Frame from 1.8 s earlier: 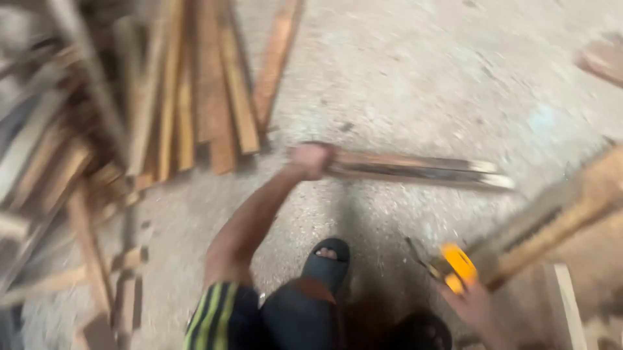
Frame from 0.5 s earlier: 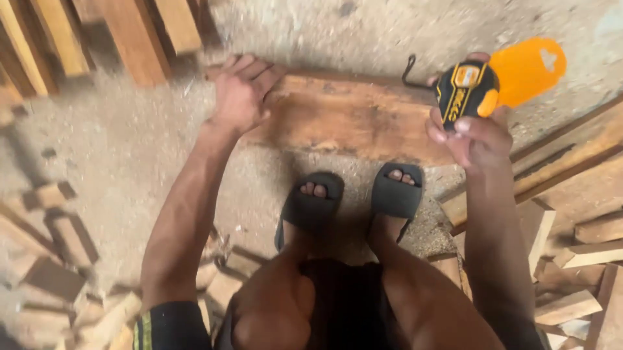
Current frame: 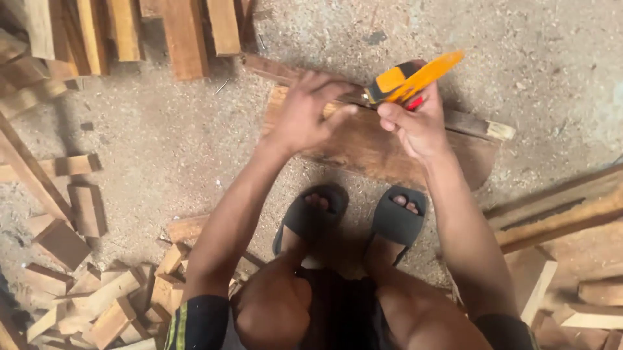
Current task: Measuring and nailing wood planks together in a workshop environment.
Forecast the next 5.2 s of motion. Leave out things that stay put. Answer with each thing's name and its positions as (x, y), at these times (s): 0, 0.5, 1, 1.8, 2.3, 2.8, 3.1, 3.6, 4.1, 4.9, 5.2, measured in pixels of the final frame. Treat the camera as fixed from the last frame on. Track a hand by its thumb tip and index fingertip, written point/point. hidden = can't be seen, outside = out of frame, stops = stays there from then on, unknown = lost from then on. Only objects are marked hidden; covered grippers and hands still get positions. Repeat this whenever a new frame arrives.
wooden plank with pale tip: (372, 100) (390, 64) (387, 69) (370, 88) (366, 94) (364, 99) (370, 96) (394, 99) (395, 100) (382, 106) (382, 105)
orange and black tape measure: (397, 84) (428, 19) (458, 33) (397, 80) (406, 98) (407, 108) (424, 125) (524, 149) (554, 156) (553, 151) (556, 150)
left hand: (352, 111)/(349, 90) (352, 77)/(351, 72) (357, 75)/(378, 9) (372, 71)/(370, 71) (260, 45)/(252, 54) (257, 62)/(250, 68) (265, 65)/(254, 69) (255, 62)/(253, 74) (262, 61)/(264, 66) (255, 82)/(254, 83) (262, 69)/(267, 76)
right hand: (387, 104)/(412, 66) (403, 38)/(417, 23) (445, 37)/(448, 35) (377, 92)/(397, 64) (391, 111)/(402, 88) (402, 123)/(403, 92) (416, 140)/(427, 110) (507, 158)/(524, 134) (535, 163)/(555, 138) (545, 171)/(547, 146) (546, 167)/(548, 144)

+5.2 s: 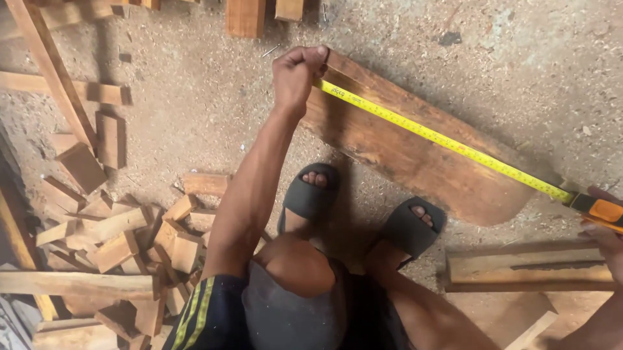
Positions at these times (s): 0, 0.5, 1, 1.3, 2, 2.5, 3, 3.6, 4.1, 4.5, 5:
wooden plank with pale tip: (438, 119) (444, 122) (447, 130) (441, 123) (445, 116) (443, 120) (458, 115) (457, 114) (454, 111) (447, 109) (440, 108)
orange and black tape measure: (601, 210) (610, 216) (605, 223) (607, 223) outside outside (610, 224) (589, 210) (600, 191) stops
short red pencil: hidden hidden hidden hidden hidden hidden hidden hidden hidden (492, 132) (509, 144)
left hand: (324, 48)/(326, 56) (332, 53)/(321, 60) (330, 57)/(336, 55) (337, 32)/(334, 47) (320, 58)/(327, 50) (337, 56)/(327, 47) (353, 60)/(335, 49) (351, 56)/(336, 50) (351, 55)/(331, 45) (357, 64)/(322, 44) (361, 77)/(314, 46)
right hand: (584, 224)/(594, 201) (586, 226)/(597, 223) (583, 231)/(591, 228) (583, 232)/(598, 225) (604, 235)/(618, 220) (609, 234)/outside (596, 225)/(621, 212) (576, 222)/(577, 228) (548, 181)/(550, 166) (490, 130)/(496, 127) (499, 138)/(504, 138)

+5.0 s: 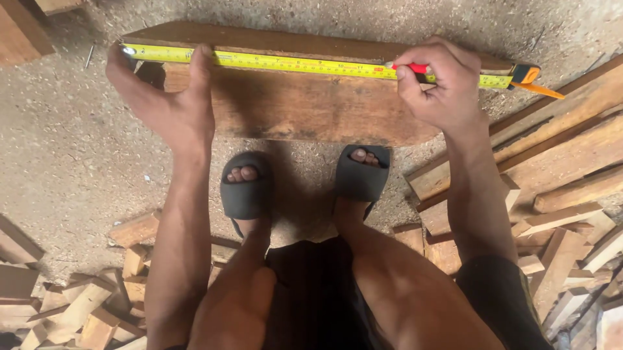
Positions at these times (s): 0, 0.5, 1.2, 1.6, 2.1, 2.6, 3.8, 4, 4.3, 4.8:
wooden plank with pale tip: (321, 52) (315, 52) (311, 55) (310, 54) (309, 56) (309, 51) (320, 49) (325, 45) (331, 50) (329, 59)
orange and black tape measure: (525, 76) (525, 76) (525, 76) (525, 76) (525, 76) (525, 76) (525, 76) (525, 76) (568, 77) (537, 61)
short red pencil: (411, 68) (411, 60) (404, 64) (405, 61) (446, 62) (449, 64) (485, 52) (489, 83) (514, 98) outside
left hand: (204, 61)/(118, 48) (200, 68)/(115, 49) (200, 73)/(118, 50) (200, 77)/(118, 49) (197, 70)/(114, 44) (191, 80)/(106, 52) (201, 58)/(117, 37) (200, 57)/(123, 41) (143, 67)/(117, 41) (168, 69)/(123, 44)
right hand: (398, 64)/(403, 64) (392, 64)/(401, 58) (386, 68)/(390, 66) (389, 63)/(391, 61) (425, 58)/(429, 61) (433, 60)/(435, 65) (465, 53)/(457, 51) (459, 76)/(472, 55) (496, 68)/(503, 66) outside

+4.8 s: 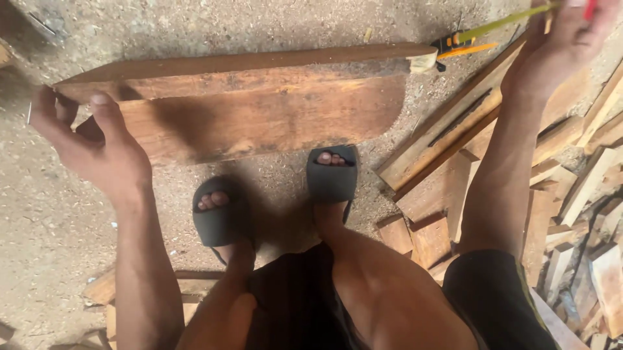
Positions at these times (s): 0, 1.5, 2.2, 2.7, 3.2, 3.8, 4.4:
wooden plank with pale tip: (263, 74) (258, 77) (256, 73) (245, 67) stops
orange and black tape measure: (454, 44) (462, 22) (402, 22) stops
short red pencil: (590, 10) hidden (341, 68) (336, 66) (338, 61) (338, 63) (337, 68)
left hand: (101, 109)/(51, 94) (108, 107)/(61, 100) (209, 89)/(171, 81) (200, 82)/(172, 54) (197, 82)/(171, 45) (203, 84)/(173, 59) (203, 74)/(170, 70)
right hand: (559, 5)/outside (448, 34)/(497, 3) (349, 72)/(335, 65) (323, 66)/(325, 60) (326, 61)/(325, 56) (324, 67)/(322, 63) (326, 67)/(322, 71)

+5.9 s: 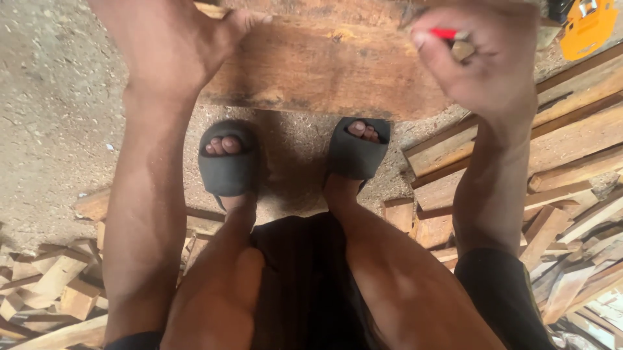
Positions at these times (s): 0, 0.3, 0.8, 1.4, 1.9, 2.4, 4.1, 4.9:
wooden plank with pale tip: hidden (319, 5) (327, 10) (326, 11) (324, 12) (318, 14) (332, 8) (327, 8)
short red pencil: (443, 34) (445, 34) (481, 32) (533, 31) (492, 40) (484, 45) (504, 27) (355, 100)
right hand: (426, 20)/(424, 23) (430, 19)/(425, 24) (460, 35)/(450, 38) (504, 29)/(505, 17) (473, 34)/(469, 36) (476, 36)/(468, 35) (484, 32)/(482, 38) (345, 104)/(341, 97)

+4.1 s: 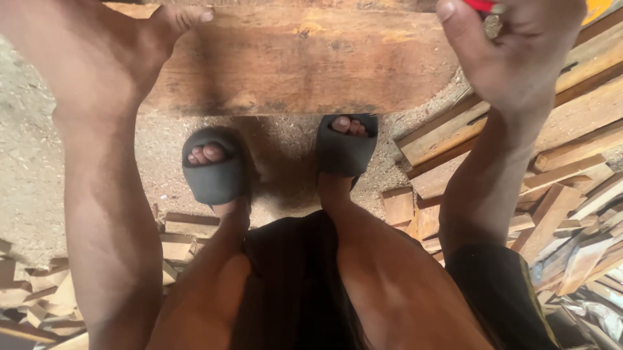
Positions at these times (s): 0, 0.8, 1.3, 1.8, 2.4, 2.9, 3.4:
wooden plank with pale tip: (282, 3) (262, 11) outside outside (288, 15) (294, 16) (295, 18)
wooden plank with dark edge: (292, 63) (277, 66) (236, 35) (245, 29) (287, 52) stops
short red pencil: (479, 5) (328, 97) outside outside outside (378, 66) (401, 89)
left hand: (144, 10)/outside (138, 56)/outside (69, 53)/outside (84, 35)/outside (284, 75)/outside (285, 61)/outside (285, 64)/(273, 6)
right hand: (455, 13)/(455, 18) (318, 102)/(312, 96) (358, 56)/(398, 4) (362, 64)/outside (348, 61)/outside (383, 74)/(384, 47) (378, 55)/(372, 49)

